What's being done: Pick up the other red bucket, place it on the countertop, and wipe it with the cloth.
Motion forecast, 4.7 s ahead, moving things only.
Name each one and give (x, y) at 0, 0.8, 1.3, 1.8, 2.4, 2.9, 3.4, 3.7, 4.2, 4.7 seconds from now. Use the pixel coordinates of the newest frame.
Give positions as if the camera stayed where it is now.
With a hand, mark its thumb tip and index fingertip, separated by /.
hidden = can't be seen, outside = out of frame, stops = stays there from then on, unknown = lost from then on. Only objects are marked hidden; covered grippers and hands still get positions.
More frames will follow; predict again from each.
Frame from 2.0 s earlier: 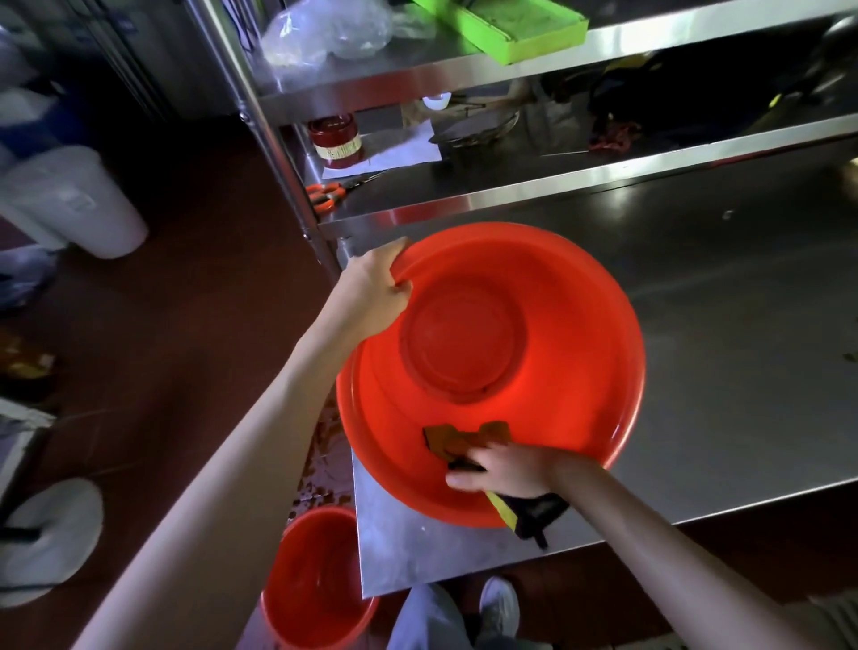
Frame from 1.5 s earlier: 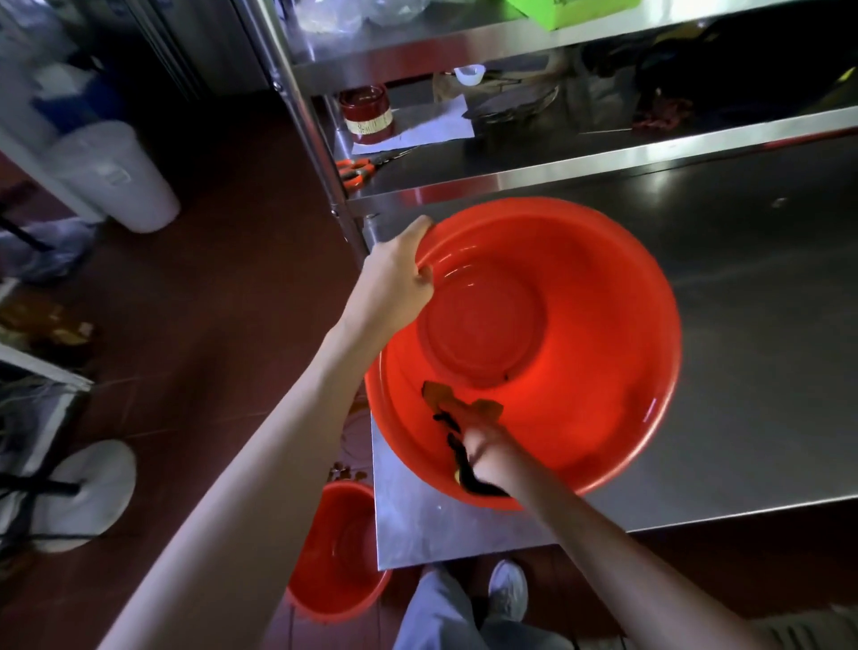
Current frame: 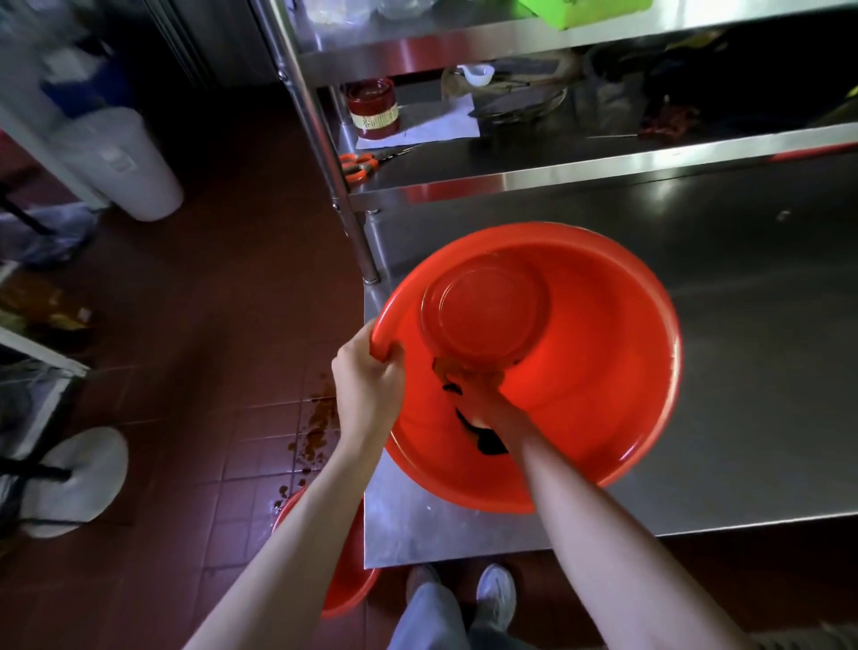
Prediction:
red plastic bucket with wire handle: (520, 359) (509, 355) (486, 363) (487, 357) (449, 357) (481, 396) (499, 372) (513, 378) (525, 377) (521, 381)
yellow and black cloth: (472, 405) (505, 457) (480, 459) (442, 447) (434, 412) (403, 475) (443, 484) (460, 500) (516, 447) (506, 324)
left hand: (391, 355)/(399, 359) (422, 276)/(411, 174) (418, 257)/(421, 215) (405, 260)/(409, 225) (361, 273)/(365, 241) (374, 300)/(371, 271) (388, 295)/(376, 274) (391, 331)/(384, 258) (402, 315)/(430, 228) (416, 301)/(444, 225)
right hand: (452, 394)/(443, 375) (533, 524)/(488, 469) (453, 454)/(452, 448) (408, 440)/(416, 412) (413, 409)/(412, 399) (384, 492)/(391, 453) (438, 535)/(427, 468) (453, 545)/(441, 483) (491, 423)/(491, 402) (496, 327)/(501, 306)

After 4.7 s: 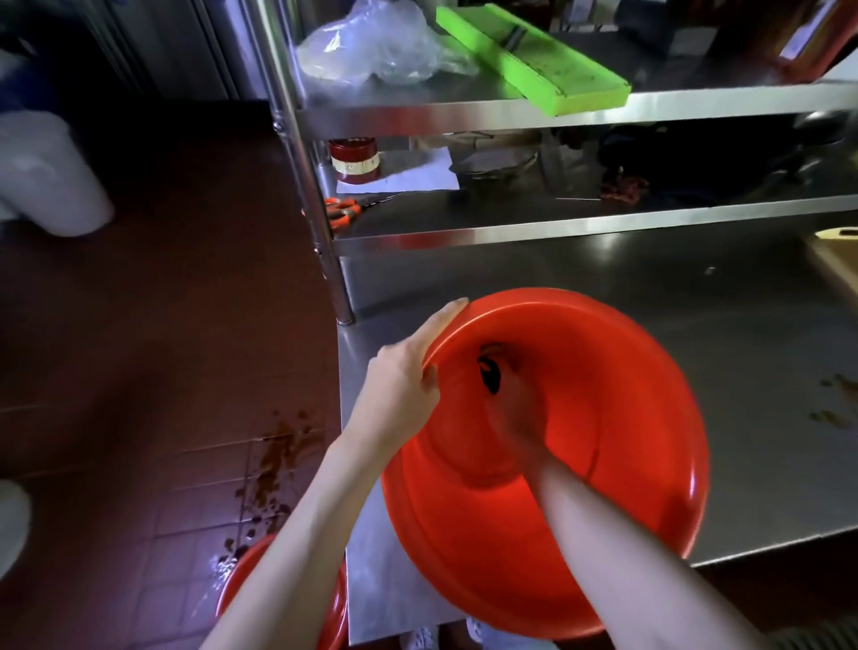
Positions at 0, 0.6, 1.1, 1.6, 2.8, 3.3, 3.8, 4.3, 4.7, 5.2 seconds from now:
red plastic bucket with wire handle: (539, 453) (527, 444) (520, 447) (528, 450) (534, 440) (533, 443) (531, 440) (527, 445) (524, 446) (534, 448)
yellow and black cloth: (495, 375) (495, 388) (500, 455) (513, 413) (442, 444) (455, 460) (441, 458) (487, 483) (471, 487) (473, 483)
left hand: (426, 367)/(459, 294) (407, 371)/(427, 300) (388, 383)/(405, 310) (405, 378)/(416, 309) (409, 365)/(436, 292) (409, 361)/(433, 291) (408, 362)/(432, 292) (410, 358)/(432, 286) (412, 353)/(443, 284) (423, 351)/(461, 284)
right hand: (485, 379)/(489, 356) (486, 399)/(478, 375) (505, 444)/(527, 421) (507, 420)/(514, 387) (450, 466)/(443, 464) (466, 473)/(454, 469) (434, 451)/(432, 453) (490, 485)/(480, 484) (484, 489)/(487, 494) (480, 485)/(465, 489)

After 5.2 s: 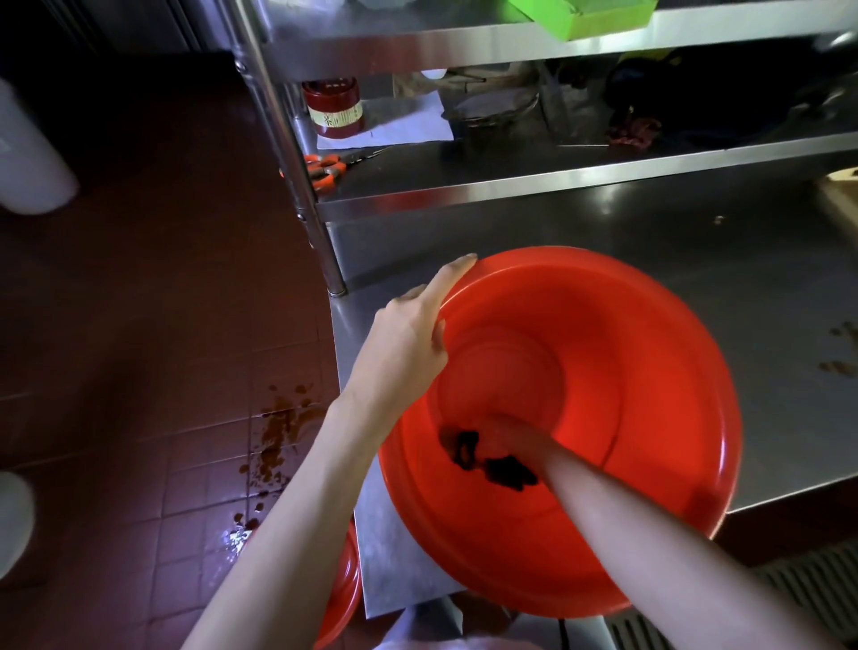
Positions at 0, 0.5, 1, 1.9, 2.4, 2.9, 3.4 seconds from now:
red plastic bucket with wire handle: (554, 425) (552, 432) (574, 408) (552, 351) (549, 344) (544, 343) (574, 388)
yellow and black cloth: (483, 456) (467, 364) (482, 359) (487, 351) (496, 346) (500, 350) (497, 378)
left hand: (427, 325)/(466, 248) (427, 325)/(464, 255) (440, 337)/(486, 257) (421, 291)/(468, 199) (412, 291)/(452, 200) (403, 293)/(437, 200) (426, 323)/(457, 231)
right hand: (489, 457)/(474, 461) (461, 381)/(454, 367) (477, 376)/(477, 360) (496, 344)/(493, 318) (506, 345)/(512, 314) (504, 344)/(519, 318) (496, 375)/(485, 349)

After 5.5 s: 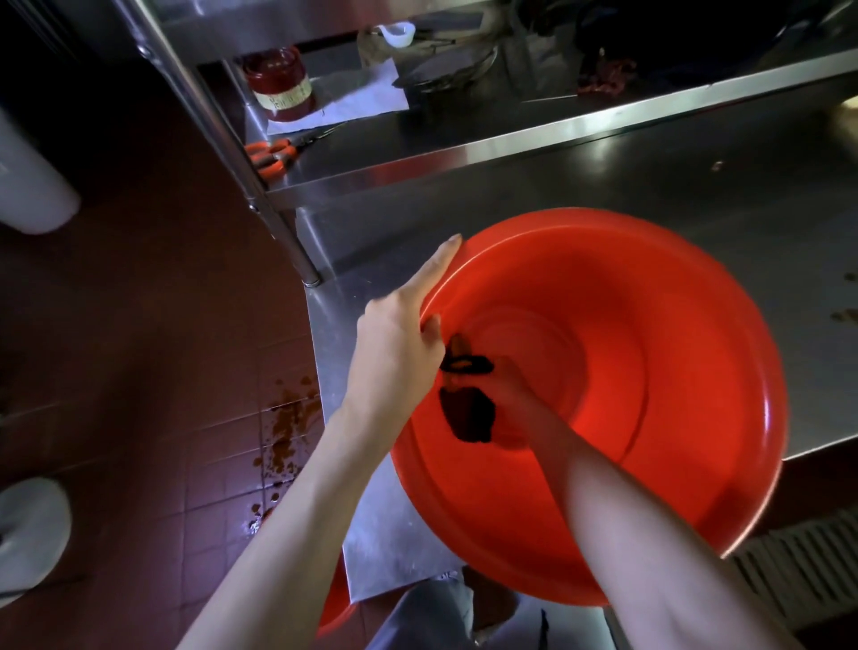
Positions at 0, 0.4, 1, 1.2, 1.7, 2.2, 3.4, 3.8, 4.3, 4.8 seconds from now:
red plastic bucket with wire handle: (581, 402) (566, 398) (545, 392) (552, 395) (544, 391) (532, 389) (479, 350) (488, 351) (515, 386) (479, 329)
yellow and black cloth: (465, 393) (483, 409) (511, 436) (543, 397) (511, 344) (456, 432) (611, 373) (627, 361) (723, 301) (516, 324)

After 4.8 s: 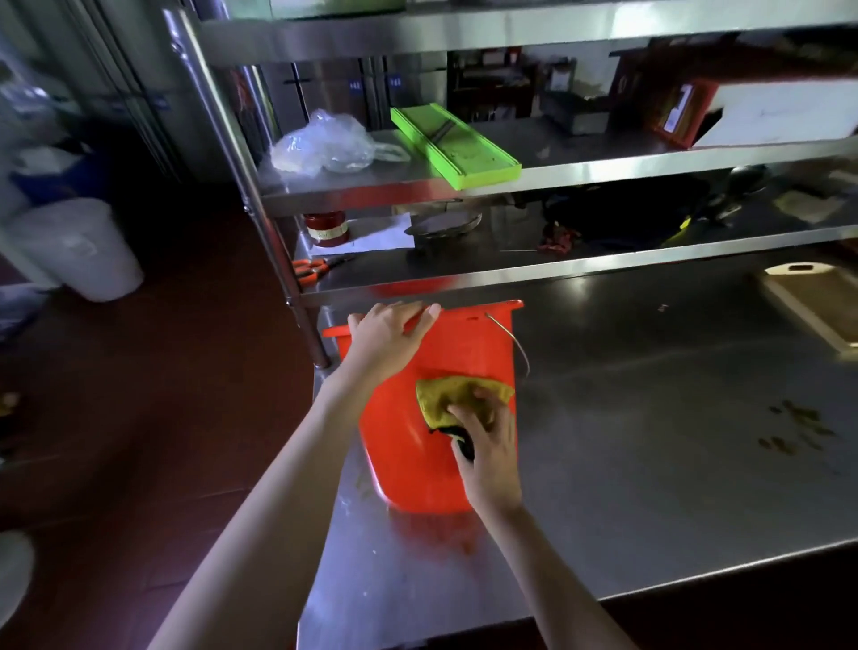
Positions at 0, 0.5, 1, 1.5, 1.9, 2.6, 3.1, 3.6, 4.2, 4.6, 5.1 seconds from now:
red plastic bucket with wire handle: (429, 405) (413, 382) (427, 377) (434, 374) (423, 385) (412, 392) (396, 378) (398, 371) (402, 370) (401, 393) (407, 393)
yellow and black cloth: (460, 406) (434, 392) (435, 434) (432, 433) (442, 350) (446, 330) (405, 398) (404, 443) (406, 466) (421, 335) (422, 333)
left hand: (433, 304)/(429, 315) (414, 281)/(418, 285) (435, 275)/(438, 282) (446, 270)/(447, 277) (439, 282)/(442, 286) (413, 294)/(375, 321) (411, 279)/(390, 301) (407, 272)/(381, 301) (415, 270)/(386, 299) (419, 286)/(399, 318) (403, 295)/(371, 326)
right hand: (453, 442)/(451, 411) (431, 413)/(428, 390) (434, 454)/(429, 437) (433, 455)/(429, 438) (435, 372)/(436, 360) (444, 348)/(445, 330) (413, 413)/(405, 400) (410, 455)/(399, 440) (411, 483)/(399, 468) (412, 326)/(416, 324) (424, 345)/(422, 325)

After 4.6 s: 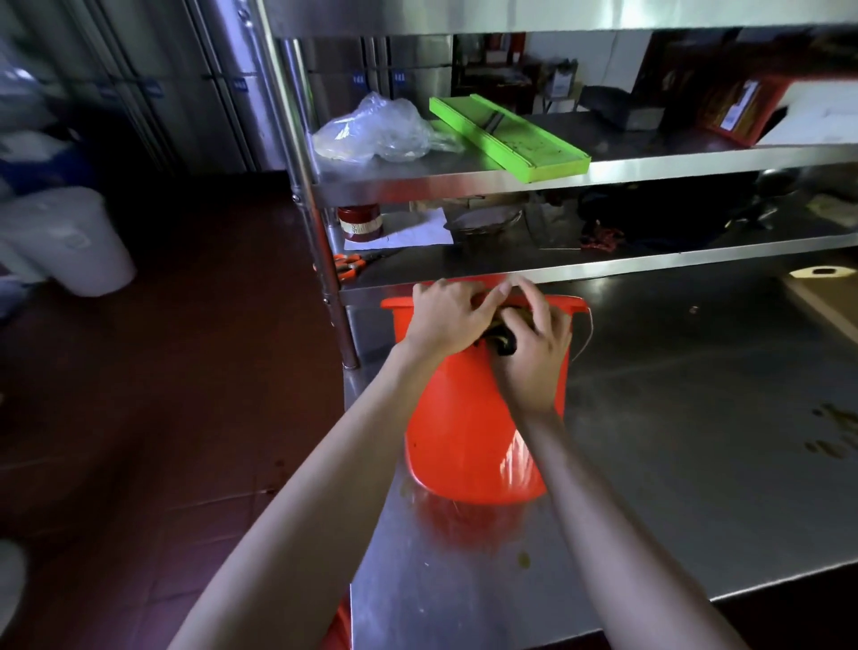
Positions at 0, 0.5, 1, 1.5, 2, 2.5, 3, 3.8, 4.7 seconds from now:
red plastic bucket with wire handle: (480, 397) (487, 397) (472, 386) (457, 375) (453, 375) (468, 399) (469, 415) (475, 423) (476, 428)
yellow and black cloth: (501, 335) (503, 333) (488, 428) (480, 459) (475, 435) (492, 353) (595, 426) (603, 414) (592, 407)
left hand: (503, 282)/(475, 316) (483, 292)/(444, 324) (491, 279)/(454, 311) (454, 270)/(419, 304) (442, 272)/(414, 310) (486, 295)/(455, 325) (475, 333)/(437, 361) (406, 357)/(381, 311) (390, 369)/(358, 324)
right hand: (493, 325)/(494, 323) (505, 345)/(502, 324) (505, 437)/(490, 421) (488, 471)/(480, 455) (490, 455)/(476, 434) (498, 370)/(489, 345) (592, 410)/(603, 391) (600, 399)/(608, 370) (591, 395)/(594, 395)

